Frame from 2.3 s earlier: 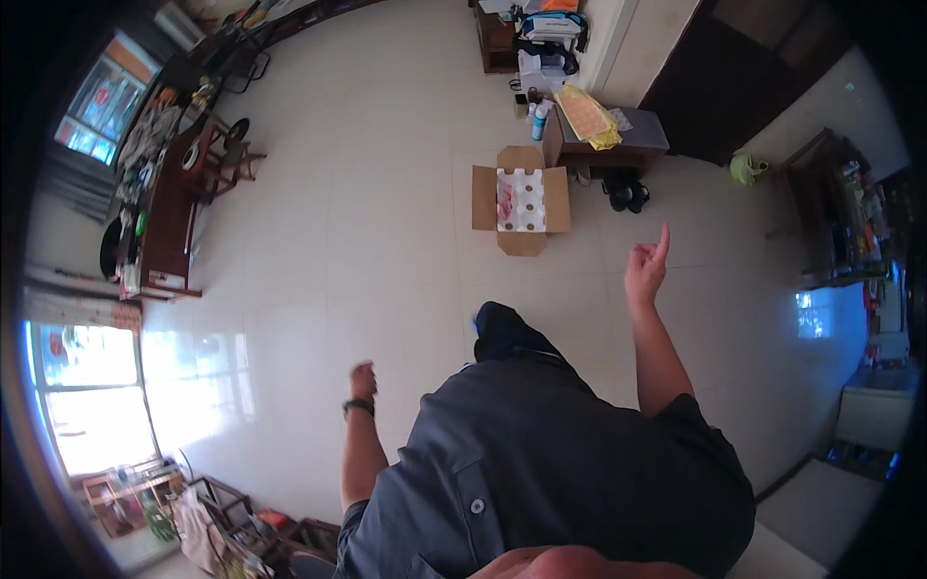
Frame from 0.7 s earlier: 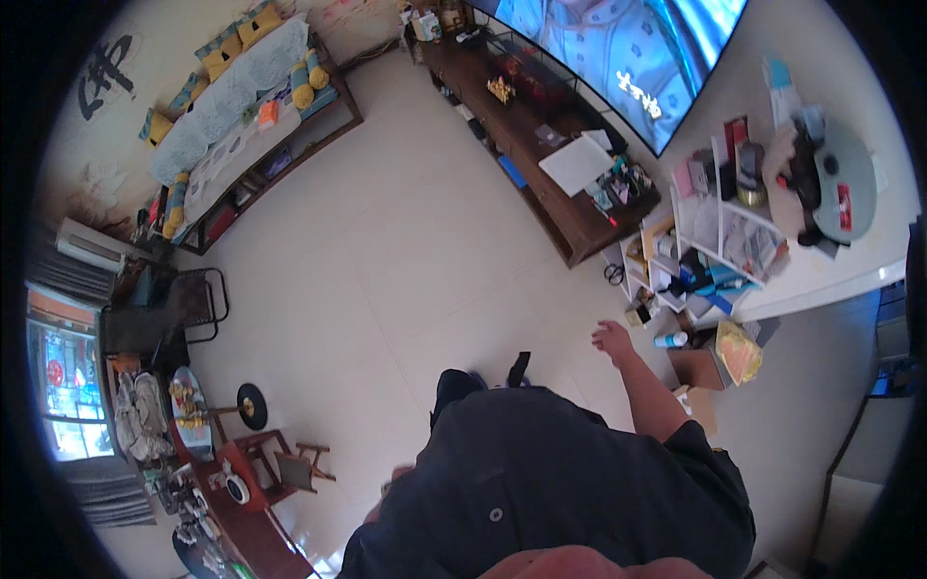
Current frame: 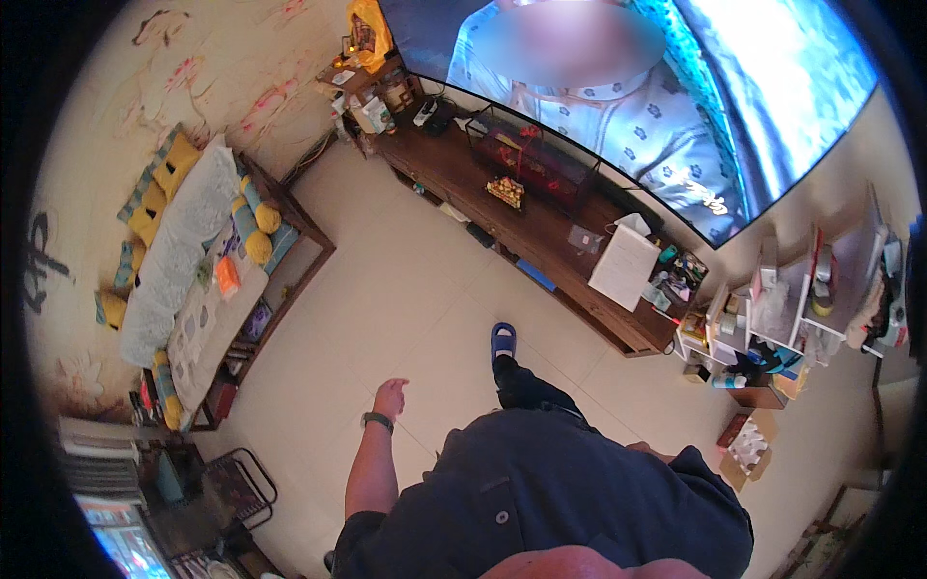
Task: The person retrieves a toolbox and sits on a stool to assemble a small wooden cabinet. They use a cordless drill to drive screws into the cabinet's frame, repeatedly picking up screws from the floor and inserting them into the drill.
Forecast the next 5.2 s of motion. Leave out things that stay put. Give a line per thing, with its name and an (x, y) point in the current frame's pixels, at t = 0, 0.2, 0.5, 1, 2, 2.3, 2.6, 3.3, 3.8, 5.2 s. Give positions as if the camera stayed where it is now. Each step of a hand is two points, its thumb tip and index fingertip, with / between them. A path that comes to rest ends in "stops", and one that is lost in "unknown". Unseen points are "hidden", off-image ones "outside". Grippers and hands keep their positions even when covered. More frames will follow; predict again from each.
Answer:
black plastic toolbox: (479, 234) (479, 234) (479, 234) (479, 234) (469, 234) (442, 254) (414, 271) (401, 413) (426, 553) outside
left hand: (403, 382)/(409, 384) (428, 321)/(430, 324) (450, 285)/(450, 290) (472, 248)/(470, 253) (459, 241)/(462, 248) (418, 262)/(420, 267) (390, 278)/(390, 283) (377, 376)/(363, 378) (416, 524)/(403, 520) outside
right hand: (617, 449)/(620, 454) (569, 391)/(572, 398) (501, 337)/(511, 338) (455, 351)/(478, 348) (458, 344)/(476, 347) (449, 350)/(467, 354) (420, 364)/(446, 364) (356, 485)/(354, 481) (316, 538)/(317, 534) outside

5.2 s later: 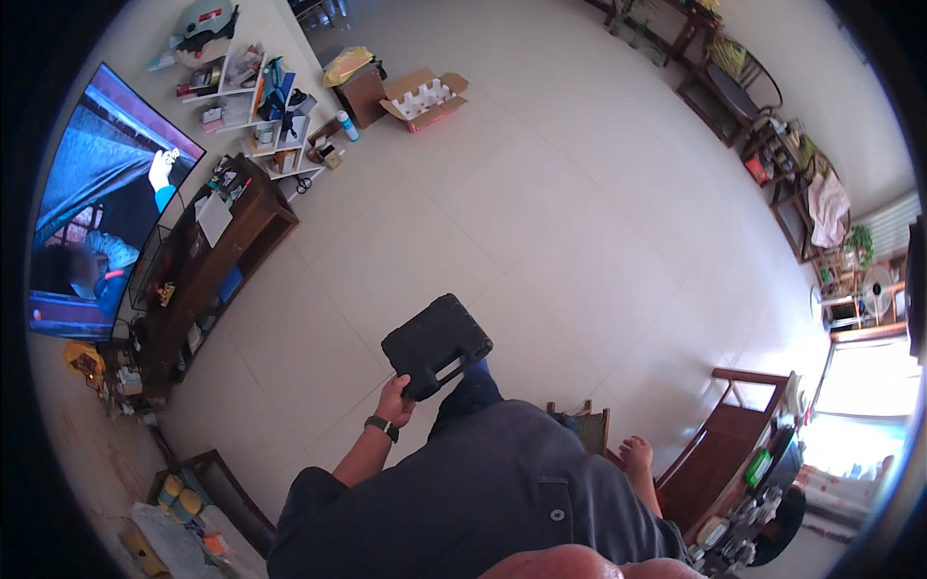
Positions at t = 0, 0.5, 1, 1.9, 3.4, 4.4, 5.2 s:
black plastic toolbox: (436, 345) (394, 246) (355, 155) (322, 98) (375, 151) stops
small wooden folding stool: (581, 428) (581, 428) (581, 428) (581, 428) (581, 428) (581, 428) (430, 167)
open cardboard box with white foam insert: (424, 100) (424, 100) (424, 100) (424, 100) (420, 104) (446, 80) (448, 77)
small red plastic bag: hidden hidden hidden (387, 58) (421, 94) (442, 82) (451, 85)
left hand: (406, 374)/(408, 377) (367, 295)/(370, 301) (341, 221)/(345, 226) (323, 142)/(324, 147) (380, 179)/(380, 182) (456, 194)/(458, 202) (425, 174)/(426, 176)
right hand: (630, 441)/(629, 437) (579, 413)/(581, 413) (563, 193)/(563, 196) (456, 84)/(462, 85) (433, 123)/(431, 118) (440, 96)/(443, 88) (403, 101)/(405, 100)

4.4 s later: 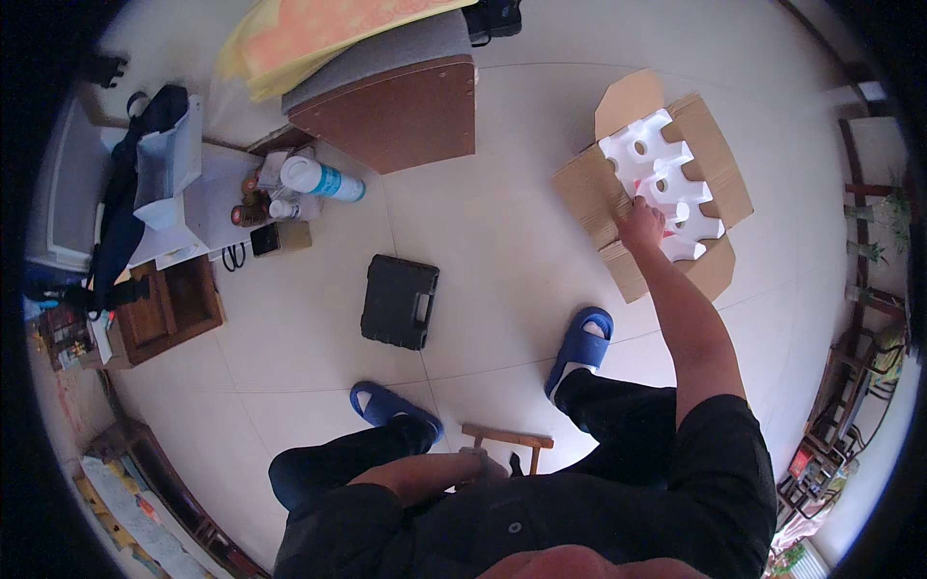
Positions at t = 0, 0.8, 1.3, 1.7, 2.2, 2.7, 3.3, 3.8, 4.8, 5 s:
small wooden folding stool: (505, 447) (481, 402) (482, 411) (482, 418) stops
small red plastic bag: (652, 214) (662, 231) stops
bunch of metal screws: hidden hidden (481, 391) (477, 335) (479, 316) (481, 301) (472, 289) stops
left hand: (492, 489)/(489, 486) (470, 399)/(471, 398) (477, 346)/(482, 323) (484, 326)/(469, 302) (399, 293)/(375, 279) (308, 82)/(297, 79) (308, 66)/(303, 68) (316, 77)/(314, 79) (315, 85)/(307, 86) (309, 88)/(309, 85)
right hand: (619, 220)/(637, 203) (508, 386)/(522, 354) (484, 323)/(460, 342) (480, 294)/(460, 306) (480, 298)/(480, 295) (481, 267)/(502, 253) (458, 48)/(474, 33) (474, 52)/(467, 41) (477, 48)/(478, 36) (480, 39)/(472, 42)

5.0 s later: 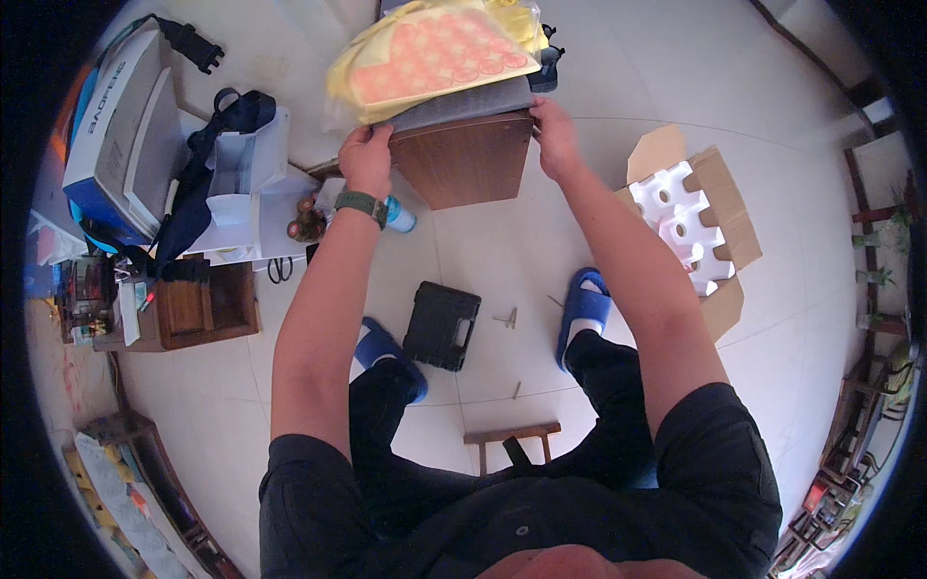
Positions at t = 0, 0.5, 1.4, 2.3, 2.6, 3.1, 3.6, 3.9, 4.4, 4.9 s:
left hand: (386, 124)/(383, 122) (385, 127)/(381, 123) (463, 359)/(451, 334) (463, 351)/(455, 332) (467, 351)/(460, 330) (466, 355)/(459, 330) (464, 352)/(460, 327) stops
right hand: (531, 98)/(523, 100) (521, 104)/(525, 117) (485, 322)/(484, 314) (494, 307)/(496, 309) (491, 337)/(490, 336) (484, 350)/(480, 349) (482, 347)/(477, 348) (476, 349)/(470, 346) stops

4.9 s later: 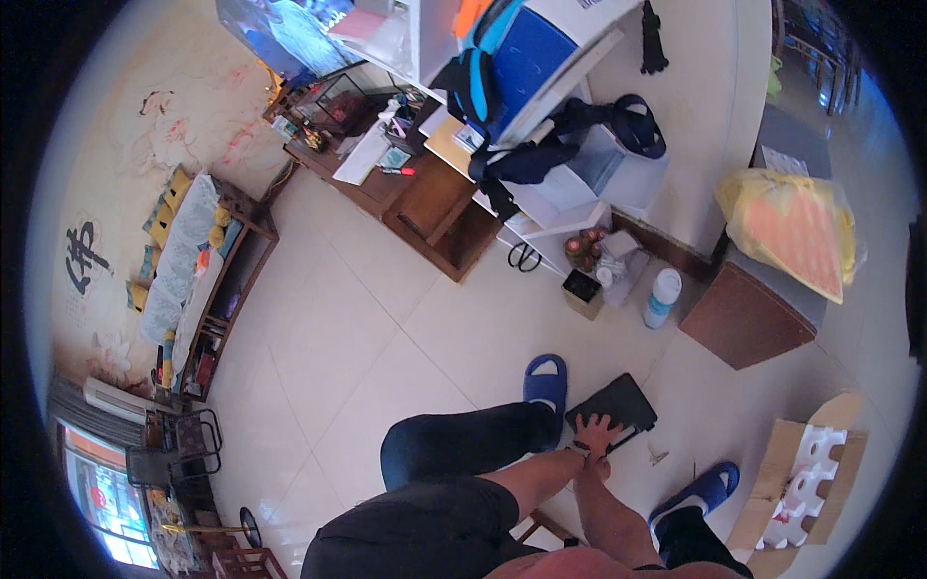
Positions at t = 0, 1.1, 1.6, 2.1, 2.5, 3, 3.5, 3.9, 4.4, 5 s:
black plastic toolbox: (611, 413) (622, 404) (623, 407) (624, 405) (613, 400) (610, 404) (612, 405) (611, 402) (614, 429) (597, 427)
left hand: (605, 447)/(622, 424) (637, 435)/(618, 382) (641, 437)/(623, 383) (632, 428)/(613, 379) (613, 415)/(600, 370) (616, 432)/(606, 377) (617, 430)/(608, 376) (612, 423)/(603, 374) (601, 421)/(612, 413) (576, 434)/(584, 408)
right hand: (604, 451)/(601, 445) (623, 443)/(624, 439) (636, 443)/(633, 443) (633, 445)/(637, 445) (597, 439)/(615, 438) (581, 437)/(589, 437) (585, 440)/(590, 429) (581, 440)/(584, 432) (619, 435)/(633, 405) (610, 448)/(621, 426)

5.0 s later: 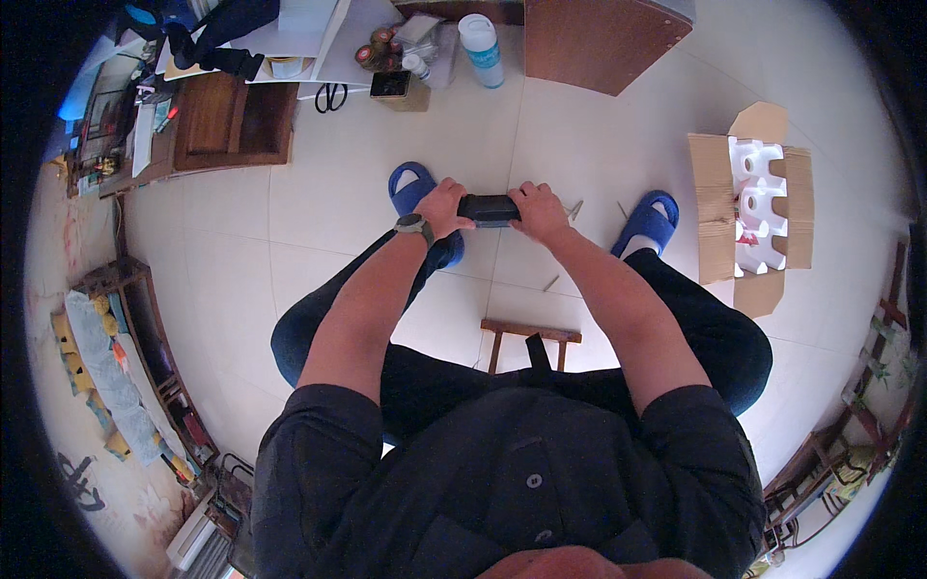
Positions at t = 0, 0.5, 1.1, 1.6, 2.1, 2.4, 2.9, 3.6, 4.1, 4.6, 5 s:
black plastic toolbox: (488, 210) (489, 215) (493, 217) (513, 198) (512, 186) (512, 185) (502, 163) (496, 167) (460, 173) stops
orange flexible drill extension: hidden hidden hidden hidden hidden hidden (501, 168) (501, 168) (501, 168) (473, 151) hidden
left hand: (471, 228)/(463, 198) (471, 231)/(463, 200) (482, 226)/(471, 211) (502, 228)/(500, 215) (506, 235)/(501, 222) (502, 206)/(496, 196) (475, 119)/(471, 109) (427, 144)/(427, 134) (393, 177)/(384, 166) (486, 176)/(463, 160) (481, 176)/(456, 160)
right hand: (515, 224)/(513, 197) (517, 229)/(515, 205) (515, 234)/(515, 202) (528, 227)/(540, 193) (535, 230)/(562, 192) (542, 231)/(556, 205) (544, 229)/(552, 209) (553, 218)/(558, 197) (559, 239)/(558, 232) (548, 242)/(547, 237) (523, 211)/(528, 191)

